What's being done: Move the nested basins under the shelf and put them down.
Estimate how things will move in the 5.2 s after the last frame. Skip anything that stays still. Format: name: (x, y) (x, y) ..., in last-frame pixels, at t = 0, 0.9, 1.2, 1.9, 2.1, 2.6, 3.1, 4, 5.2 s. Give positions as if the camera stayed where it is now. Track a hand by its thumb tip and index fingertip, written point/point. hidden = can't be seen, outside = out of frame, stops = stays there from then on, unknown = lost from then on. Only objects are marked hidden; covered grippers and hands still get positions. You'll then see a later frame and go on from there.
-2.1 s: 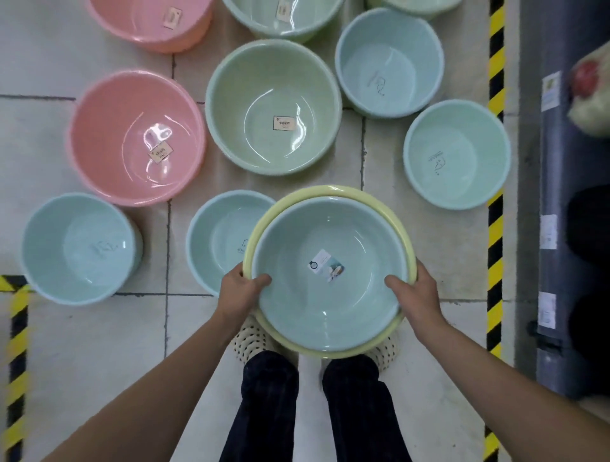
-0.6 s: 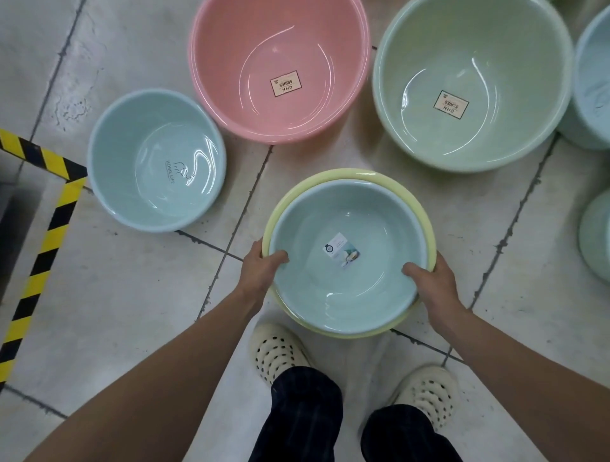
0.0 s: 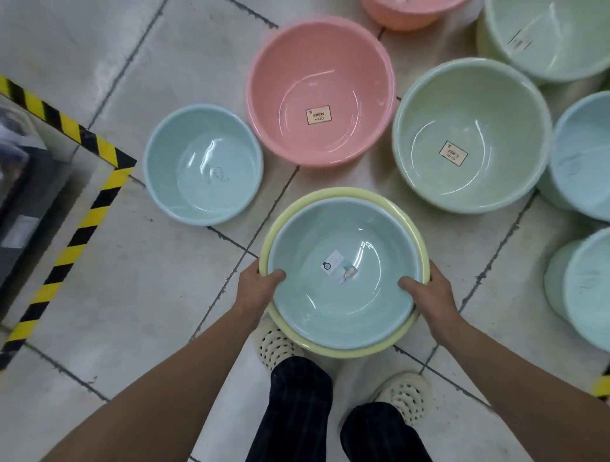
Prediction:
nested blue and yellow basins: (344, 272) (79, 137) (90, 112) (170, 147) (174, 143) (181, 156) (182, 160) outside outside
left hand: (283, 275)/(281, 264) outside outside (116, 164)/(115, 159) (119, 158)/(120, 154) (129, 177)/(130, 169) (133, 181)/(134, 168) outside outside
right hand: (400, 281)/(405, 260) (203, 117)/(217, 84) (185, 92)/(195, 63) (219, 143)/(224, 128) (224, 140)/(229, 126) (221, 154)/(234, 135) (226, 165)/(230, 148) outside outside

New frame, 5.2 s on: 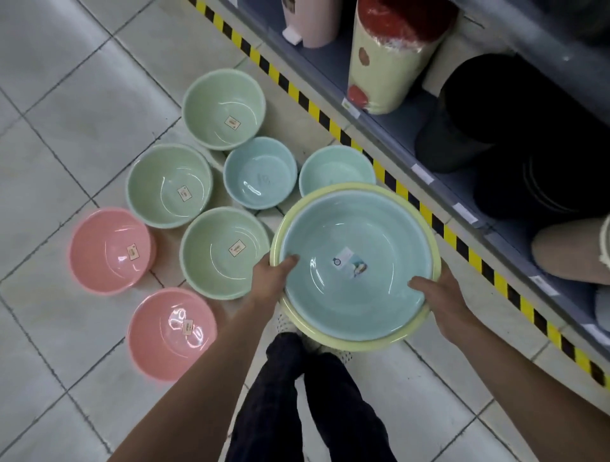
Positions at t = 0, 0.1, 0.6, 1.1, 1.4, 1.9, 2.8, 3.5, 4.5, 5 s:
nested blue and yellow basins: (356, 267) (356, 250) (335, 183) (341, 158) (338, 157) (343, 172) (346, 169) (260, 140) (290, 172) (296, 177)
left hand: (297, 257)/(294, 255) (299, 241)/(295, 239) (288, 181)/(285, 179) (302, 160)/(290, 160) (306, 171)/(296, 170) (318, 185)/(308, 186) (314, 182)/(307, 173) (233, 164)/(229, 157) (266, 192)/(264, 190) (275, 195)/(265, 194)
right hand: (410, 286)/(415, 257) (407, 266)/(412, 240) (376, 190)/(381, 179) (378, 163)/(380, 152) (370, 154)/(372, 143) (372, 169)/(371, 157) (374, 164)/(373, 157) (291, 128)/(286, 117) (313, 158)/(308, 150) (319, 165)/(315, 157)

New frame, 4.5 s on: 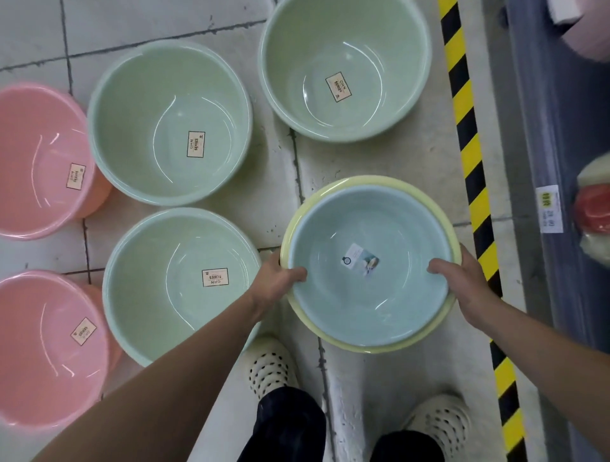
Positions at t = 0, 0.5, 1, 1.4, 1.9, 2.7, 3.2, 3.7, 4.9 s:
nested blue and yellow basins: (371, 264) (373, 270) (331, 290) (115, 370) (59, 377) (151, 302) (160, 300) (174, 297) outside
pale green basin: (179, 284) (179, 284) (179, 284) (179, 284) (179, 284) (179, 284) (179, 284) (157, 232) outside
left hand: (305, 276)/(304, 257) (316, 282)/(303, 255) (244, 296)/(243, 282) outside/(33, 396) outside (112, 361)/(113, 347) (124, 350)/(116, 337) (128, 346)/(125, 333) outside
right hand: (429, 266)/(429, 244) (427, 280)/(430, 258) (404, 272)/(412, 242) (181, 297)/(190, 222) (105, 313)/(106, 267) (191, 259)/(171, 241) (198, 261)/(185, 239) (202, 263)/(222, 221) outside

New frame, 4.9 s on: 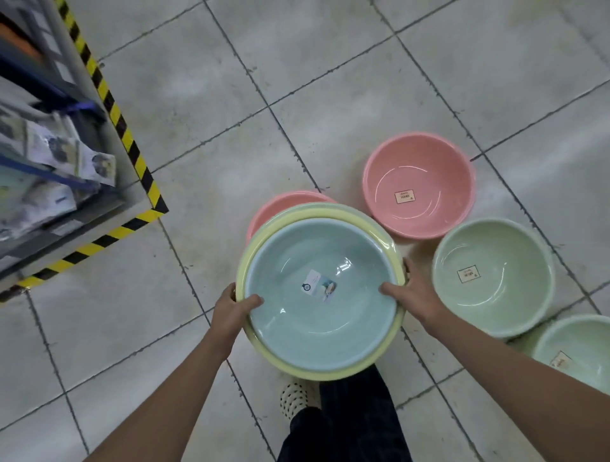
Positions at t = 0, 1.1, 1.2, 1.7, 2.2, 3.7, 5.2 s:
nested blue and yellow basins: (320, 293) (300, 242) (301, 242) (302, 243) (323, 225) (423, 170) (509, 173)
pale green basin: (324, 208) (306, 201) (308, 202) (314, 201) (338, 188) (439, 186) hidden
left hand: (262, 300)/(256, 285) (262, 244)/(256, 236) (264, 246)/(258, 237) (265, 246)/(261, 236) (282, 216)/(280, 209) (406, 134)/(405, 129) (496, 123)/(499, 114)
right hand: (376, 288)/(392, 259) (336, 243)/(348, 231) (337, 246)/(346, 229) (335, 244)/(355, 233) (363, 234)/(376, 221) (443, 198)/(453, 205) (539, 214)/(547, 236)

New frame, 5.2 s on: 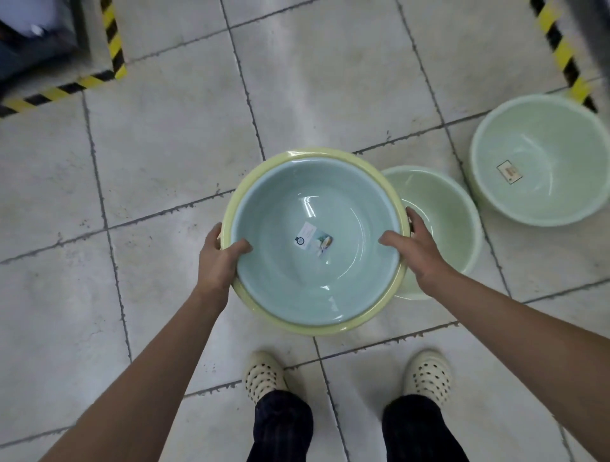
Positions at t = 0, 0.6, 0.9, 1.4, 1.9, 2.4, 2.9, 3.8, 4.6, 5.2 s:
nested blue and yellow basins: (315, 241) (428, 216) (422, 227) (416, 236) (416, 237) (481, 259) outside outside (576, 152) (574, 152)
large pale green basin: (541, 160) (541, 160) (541, 160) (541, 160) (541, 160) (541, 160) (541, 160) (541, 160) (541, 160) (526, 139)
left hand: (250, 248)/(238, 225) (372, 210)/(352, 190) (374, 219)/(354, 203) (375, 226)/(348, 209) (375, 227)/(365, 215) (430, 228)/(412, 218) outside/(574, 122) (599, 74)/(575, 78) (550, 122)/(527, 119) (545, 122)/(525, 120)
right hand: (379, 238)/(400, 208) (488, 227)/(498, 205) (476, 236)/(489, 218) (464, 243)/(478, 228) (467, 243)/(476, 229) (554, 279)/(550, 263) outside outside outside outside

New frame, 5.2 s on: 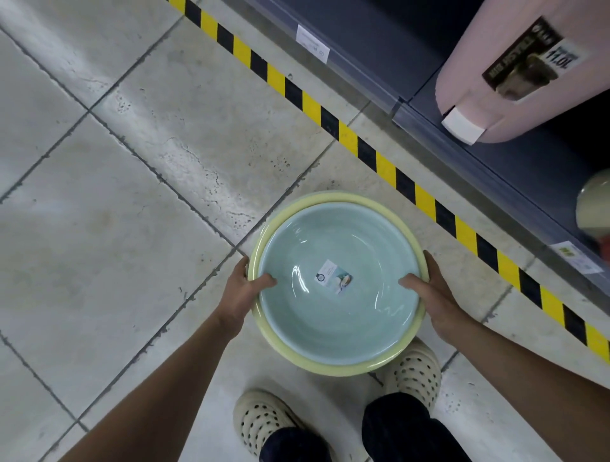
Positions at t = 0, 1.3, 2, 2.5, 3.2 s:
nested blue and yellow basins: (337, 283) outside outside outside outside
large pale green basin: (337, 193) (125, 180) (240, 145) (278, 99) (318, 68)
left hand: (277, 284)/(273, 264) outside outside outside outside
right hand: (399, 280)/(413, 252) outside outside outside outside

